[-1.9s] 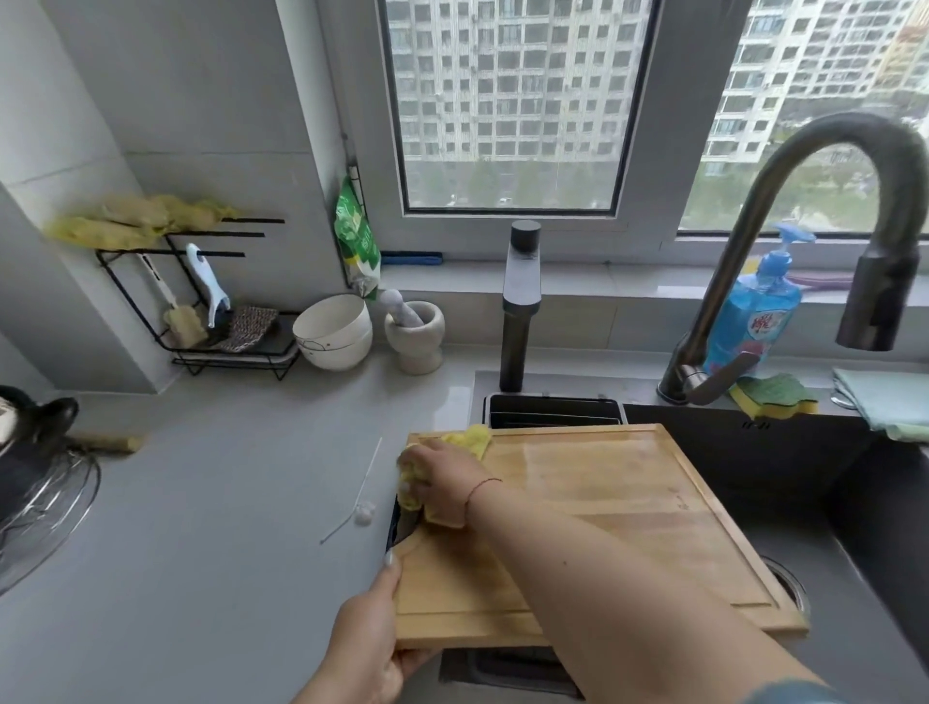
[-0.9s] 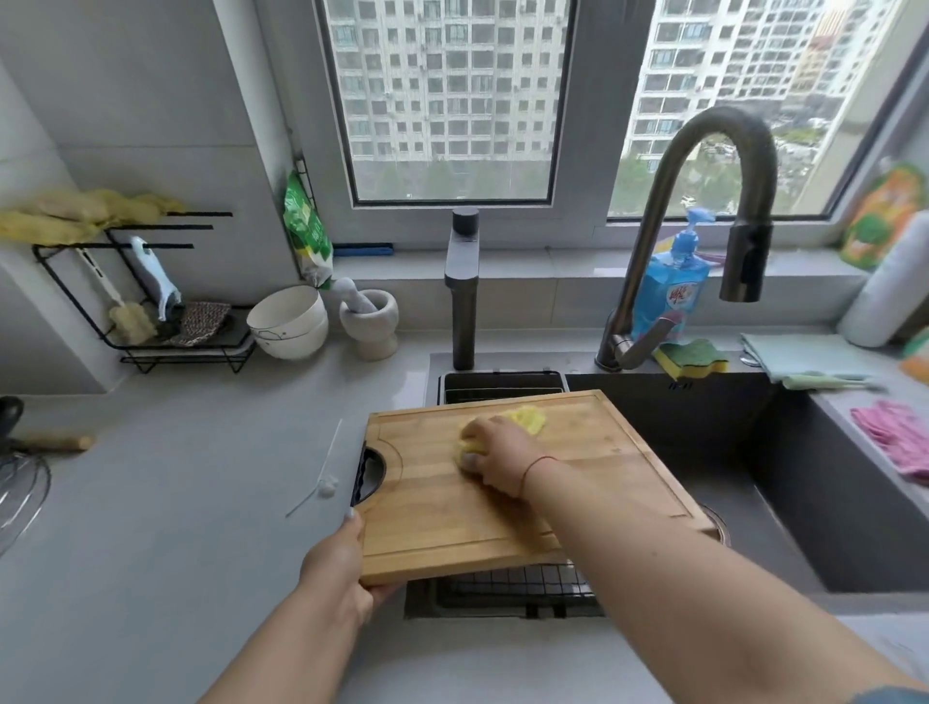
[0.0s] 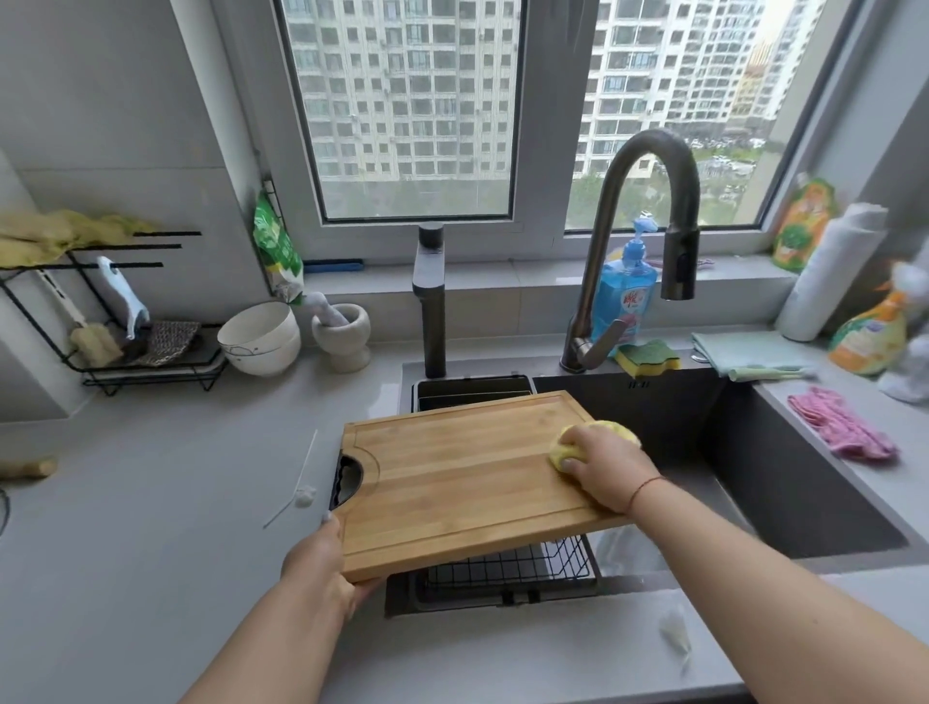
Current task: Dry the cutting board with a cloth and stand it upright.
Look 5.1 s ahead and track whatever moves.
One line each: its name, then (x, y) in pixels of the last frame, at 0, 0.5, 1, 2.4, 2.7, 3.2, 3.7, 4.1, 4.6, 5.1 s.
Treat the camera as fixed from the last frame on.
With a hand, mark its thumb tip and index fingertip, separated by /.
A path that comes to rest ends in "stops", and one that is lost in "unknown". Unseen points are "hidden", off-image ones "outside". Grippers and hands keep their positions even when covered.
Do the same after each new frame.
wooden cutting board: (479, 479) (474, 475) (491, 464) (467, 419) (437, 396) (330, 309) (123, 260) outside outside outside
yellow cloth: (592, 443) (555, 459) (532, 349) (440, 297) stops
left hand: (344, 501)/(352, 524) (349, 503)/(359, 525) (347, 495)/(359, 516) (325, 438)/(328, 462) (291, 412)/(298, 417) (217, 305)/(282, 330) (111, 244)/(202, 248) outside/(46, 276) outside outside
right hand: (557, 458)/(556, 439) (555, 469)/(551, 449) (543, 268)/(537, 283) (424, 410)/(435, 426) (433, 438)/(411, 409) (371, 329)/(368, 300) (236, 289)/(236, 274) (73, 305)/(84, 292) (22, 316)/(38, 304) outside/(13, 310)

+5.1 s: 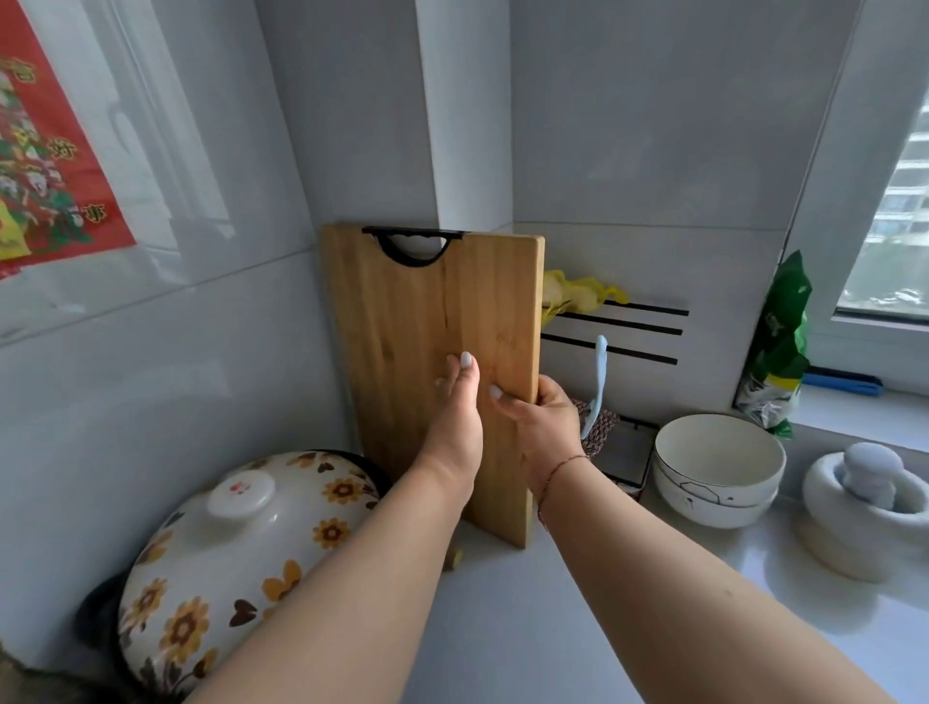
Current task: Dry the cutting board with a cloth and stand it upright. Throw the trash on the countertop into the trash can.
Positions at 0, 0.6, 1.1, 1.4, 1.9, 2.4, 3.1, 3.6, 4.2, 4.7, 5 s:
left hand: (470, 341)/(465, 355) (454, 349)/(449, 363) (560, 423)/(549, 419) (766, 564)/(766, 566) outside outside outside outside outside outside outside
right hand: (486, 391)/(502, 382) (480, 385)/(497, 370) (615, 454)/(617, 437) (827, 557)/(818, 547) outside outside outside outside outside outside outside

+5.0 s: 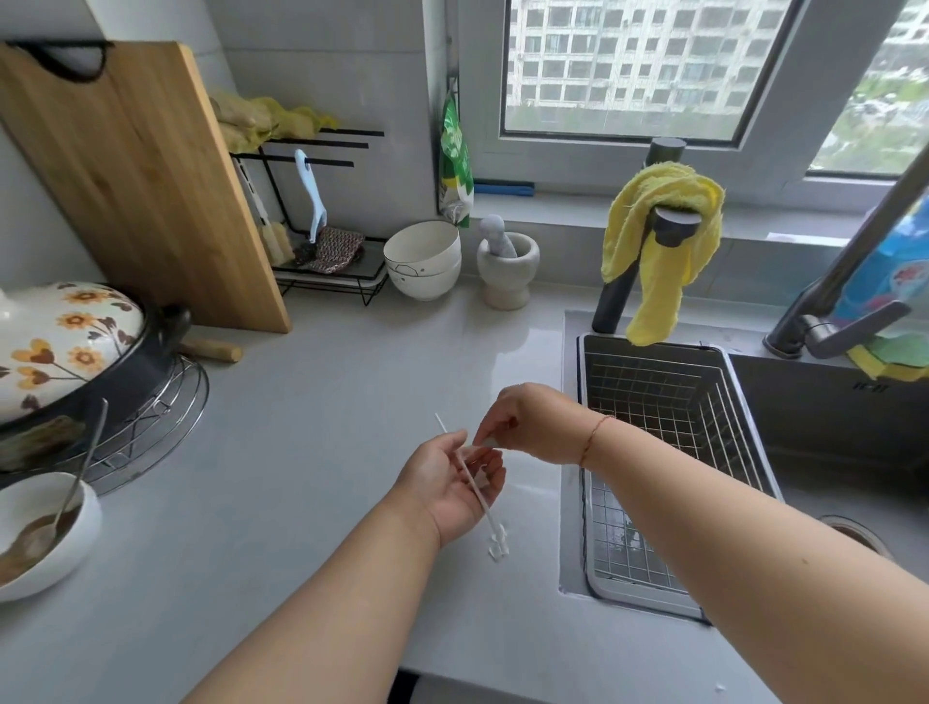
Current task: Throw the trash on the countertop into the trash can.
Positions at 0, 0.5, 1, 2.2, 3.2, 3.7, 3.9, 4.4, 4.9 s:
thin white plastic strip: (469, 476) (440, 481) (432, 496) (480, 514) outside outside outside outside outside
curled white garlic peel scrap: (498, 546) (502, 528) (472, 444) hidden hidden hidden hidden hidden hidden
tiny white scrap: (720, 687) (720, 687) (720, 687) (720, 687) (735, 693) (732, 651) (752, 644) hidden hidden
left hand: (473, 436)/(495, 448) (451, 467)/(464, 446) (436, 456)/(454, 467) (486, 443)/(482, 478) (609, 602)/(628, 642) (677, 604)/(721, 642) (723, 586)/(771, 607) (810, 608)/(852, 658) (813, 643)/(848, 674)
right hand: (487, 436)/(473, 438) (504, 531)/(494, 505) (467, 447)/(480, 452) (579, 429)/(577, 433) (724, 676)/(712, 675) (710, 638)/(723, 645) (731, 628)/(721, 611) outside outside/(883, 679)

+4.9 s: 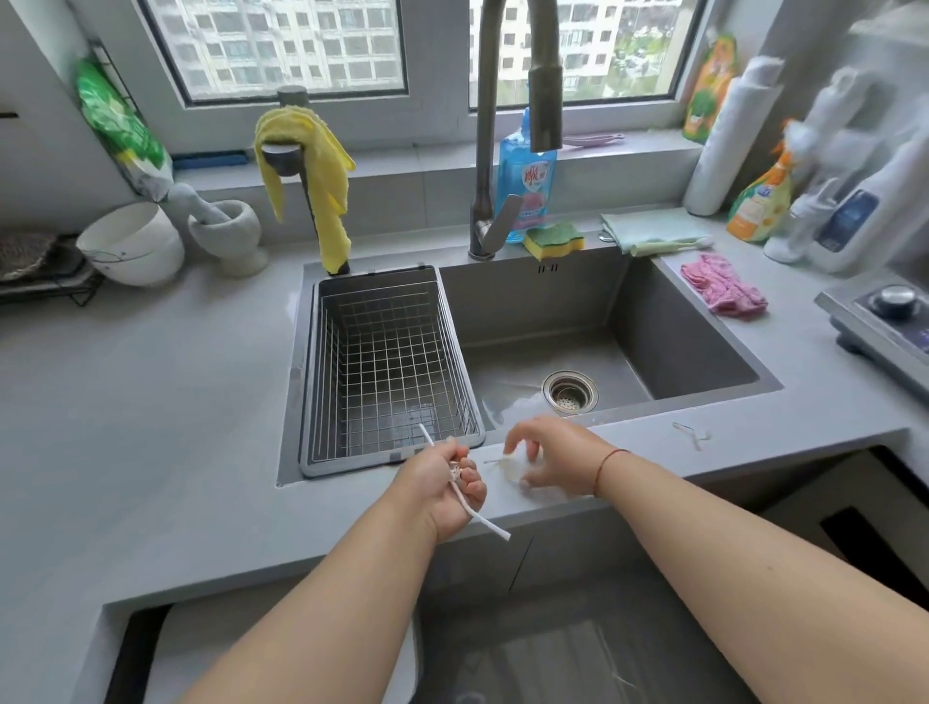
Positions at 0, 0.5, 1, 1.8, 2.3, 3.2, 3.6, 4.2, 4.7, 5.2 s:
thin white plastic strip: (460, 491) (525, 469) (578, 457) (628, 452) (617, 450) (610, 458) (596, 461) (629, 466) (643, 453) (566, 430)
large garlic skin piece: (511, 469) (509, 419) hidden hidden hidden hidden hidden hidden hidden hidden
stringy white scrap: (691, 434) (691, 434) (690, 432) (630, 420) hidden hidden hidden hidden hidden hidden
left hand: (459, 446)/(464, 453) (506, 409)/(530, 415) (572, 414)/(583, 423) (637, 419)/(640, 407) (609, 393)/(616, 408) (603, 395)/(622, 410) (588, 398)/(599, 417) (625, 407)/(634, 425) (640, 396)/(654, 414) (559, 366)/(581, 394)
right hand: (522, 479)/(507, 452) (512, 433)/(517, 442) (682, 431)/(708, 427) (635, 410)/(616, 409) (742, 417)/(725, 408) (617, 395)/(607, 400) (738, 404)/(718, 398) (741, 401)/(738, 406) (682, 379)/(682, 386) (582, 377)/(572, 390)

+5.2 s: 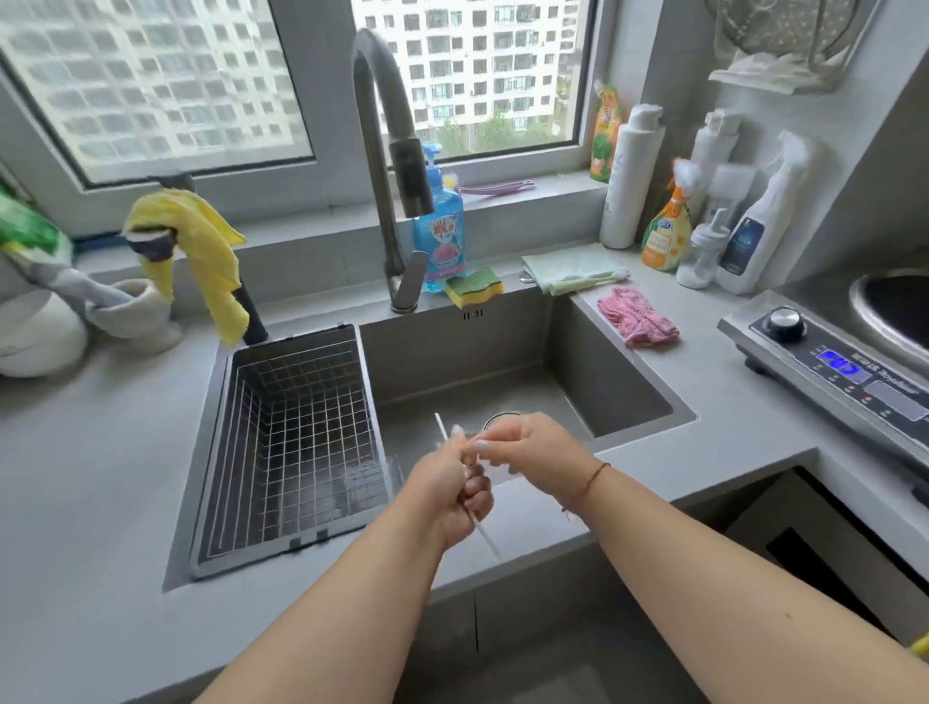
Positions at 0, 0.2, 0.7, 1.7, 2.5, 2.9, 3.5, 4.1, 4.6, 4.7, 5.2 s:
thin white plastic strip: (466, 496) (407, 520) outside outside outside outside outside outside outside outside hidden
left hand: (459, 427)/(477, 457) (390, 440)/(400, 476) (166, 614)/(156, 665) outside outside outside outside outside outside outside outside
right hand: (473, 441)/(467, 454) (431, 460)/(397, 473) (216, 643)/(197, 663) outside outside outside outside outside outside outside (297, 702)/outside

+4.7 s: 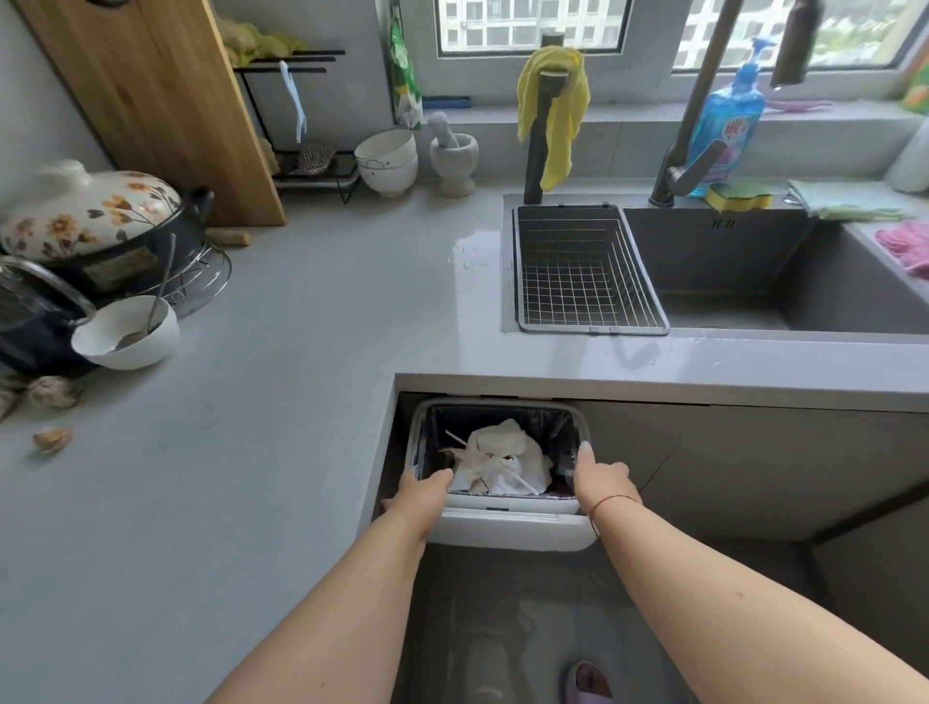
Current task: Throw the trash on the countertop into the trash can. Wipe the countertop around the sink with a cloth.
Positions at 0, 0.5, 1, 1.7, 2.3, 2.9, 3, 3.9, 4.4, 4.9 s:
pink cloth: (906, 244) (906, 244) (906, 244) (906, 244) (906, 244) (911, 249) (901, 244) outside outside outside
white trash can lid: (504, 528) (511, 480) (504, 446) (580, 435) hidden hidden hidden hidden hidden hidden
left hand: (449, 468)/(413, 471) (454, 428)/(410, 405) (477, 433)/(463, 421) (666, 280)/(668, 288) (817, 261)/(804, 244) (882, 244)/(864, 245) (890, 234)/(881, 251) (896, 242)/(868, 269) outside/(928, 280) (926, 261)/(916, 249)
right hand: (587, 445)/(611, 475) (622, 402)/(615, 432) (583, 409)/(572, 439) (734, 293)/(718, 315) outside (905, 247)/(900, 252) (888, 250)/(884, 244) outside outside outside

